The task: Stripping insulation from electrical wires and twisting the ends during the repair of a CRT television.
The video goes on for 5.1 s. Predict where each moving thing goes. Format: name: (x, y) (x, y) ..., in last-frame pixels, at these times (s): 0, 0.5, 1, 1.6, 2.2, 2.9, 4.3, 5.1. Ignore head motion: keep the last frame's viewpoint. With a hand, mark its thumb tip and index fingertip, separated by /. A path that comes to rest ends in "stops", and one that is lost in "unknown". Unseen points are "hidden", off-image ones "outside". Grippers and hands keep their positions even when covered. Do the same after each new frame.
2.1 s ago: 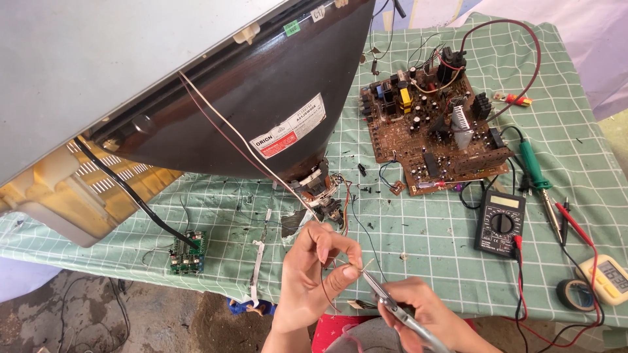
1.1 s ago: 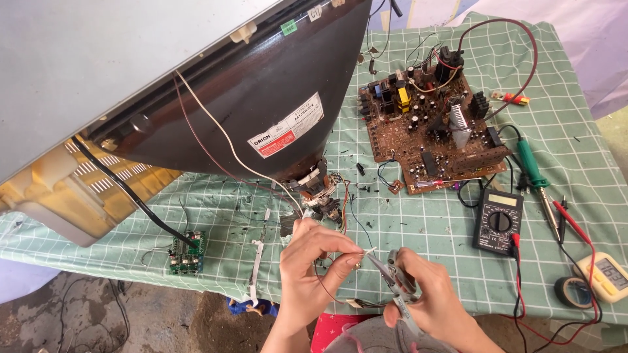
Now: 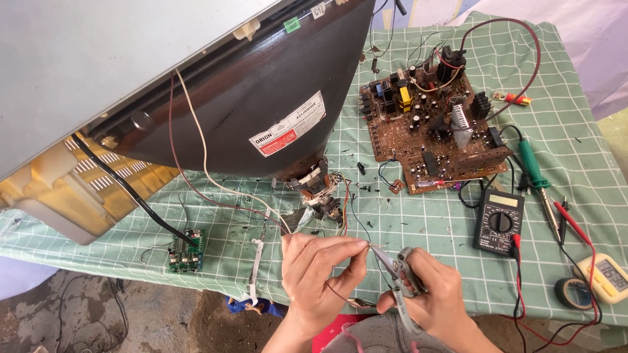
grey-handled scissors: (398, 275) (395, 268) (396, 268) (390, 279) (388, 287) (391, 277) (409, 254) (462, 242)
white wire: (209, 177) (210, 178) (208, 178) (204, 179) (241, 165) (246, 163) (249, 158) (257, 160)
brown wire: (190, 184) (185, 193) (185, 192) (182, 192) (214, 172) (221, 160) (231, 154) (231, 157)
left hand: (366, 243)/(362, 246) (359, 235)/(361, 246) (360, 236)/(362, 245) (366, 247)/(363, 248) (363, 260)/(354, 263) (363, 256)/(357, 248) (339, 235)/(309, 257) (365, 246)/(374, 250)
right hand: (369, 300)/(415, 286) (370, 291)/(403, 274) (367, 292)/(409, 280) (384, 322)/(405, 300) (384, 313)/(396, 320) (385, 318)/(395, 304) (406, 285)/(397, 287) (390, 256)/(416, 241)

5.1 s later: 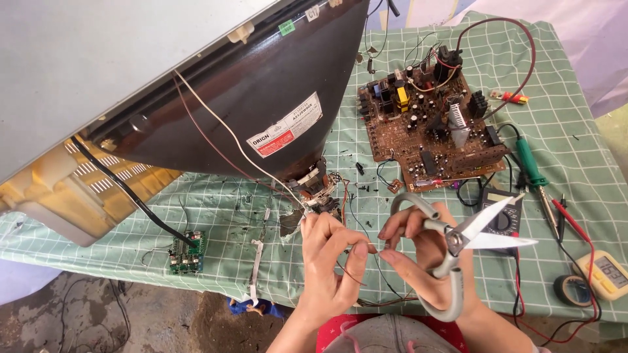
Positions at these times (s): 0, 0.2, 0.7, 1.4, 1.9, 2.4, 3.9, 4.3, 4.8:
grey-handled scissors: (455, 240) (453, 245) (455, 227) (463, 228) (438, 239) (464, 226) (398, 269) stops
white wire: (251, 162) (252, 162) (256, 158) (255, 158) (244, 162) (246, 169) (234, 171) (235, 171) (239, 169)
brown wire: (226, 159) (227, 158) (228, 157) (227, 157) (218, 165) (251, 161) (242, 168) stops
left hand: (359, 245)/(368, 249) (364, 245)/(371, 248) (387, 240)/(382, 238) (392, 240)/(386, 240) (379, 224)/(375, 225) (389, 246)/(392, 237) (373, 234)/(377, 228) (356, 243)/(366, 235) (376, 237)/(370, 235)
right hand: (385, 255)/(410, 240) (386, 249)/(412, 242) (398, 243)/(423, 237) (410, 249)/(430, 243) (387, 270)/(405, 256) (406, 242)/(418, 248) (382, 296)/(399, 289) (386, 293)/(400, 290) (378, 296)/(408, 289)

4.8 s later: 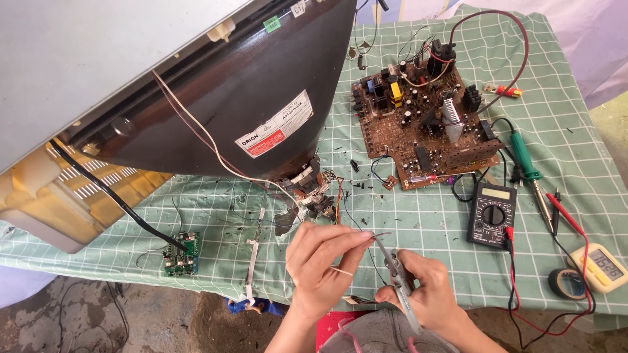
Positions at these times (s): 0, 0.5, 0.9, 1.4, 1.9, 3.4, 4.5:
grey-handled scissors: (394, 267) (396, 257) (391, 260) (393, 260) (393, 261) (378, 266) (394, 264)
white wire: (230, 171) (240, 170) (242, 169) (240, 172) (240, 172) (220, 181) (211, 181)
brown wire: (232, 166) (225, 150) (233, 155) (216, 158) (219, 155) (224, 166) (211, 168)
left hand: (370, 236)/(364, 235) (357, 250)/(356, 248) (351, 254)/(352, 257) (358, 255)/(354, 247) (352, 259)/(354, 257) (339, 245)/(305, 277) (354, 239)/(350, 239)
right hand: (374, 295)/(404, 287) (372, 276)/(413, 260) (380, 267)/(416, 262) (363, 284)/(409, 267) (368, 280)/(412, 256) (377, 295)/(377, 308) (369, 291)/(402, 273)

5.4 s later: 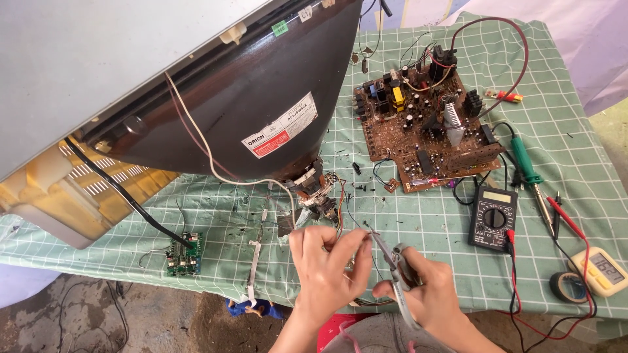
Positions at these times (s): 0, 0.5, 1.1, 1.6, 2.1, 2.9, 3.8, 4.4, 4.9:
grey-handled scissors: (395, 263) (375, 280) (387, 275) (392, 263) (391, 264) (386, 273) (366, 285) (381, 263) (409, 255)
white wire: (218, 178) (253, 165) (248, 166) (236, 169) (236, 168) (240, 169) (251, 168) (251, 170) (239, 171)
brown wire: (220, 167) (249, 152) (240, 156) (213, 171) (213, 169) (221, 147) (257, 162) (257, 161) (222, 154)
left hand: (368, 244)/(363, 234) (373, 253)/(324, 275) (352, 244)/(335, 254) (350, 233)/(353, 227) (353, 235)/(356, 228) (371, 252)/(354, 252) (357, 262)/(314, 280) (348, 247)/(316, 277) (339, 251)/(364, 257)
right hand: (371, 289)/(405, 285) (362, 312)/(383, 306) (374, 304)/(394, 293) (382, 295)/(405, 274) (371, 294)/(406, 282) (374, 298)/(400, 293) (355, 316)/(368, 309) (386, 296)/(376, 304) (412, 288)/(387, 276)

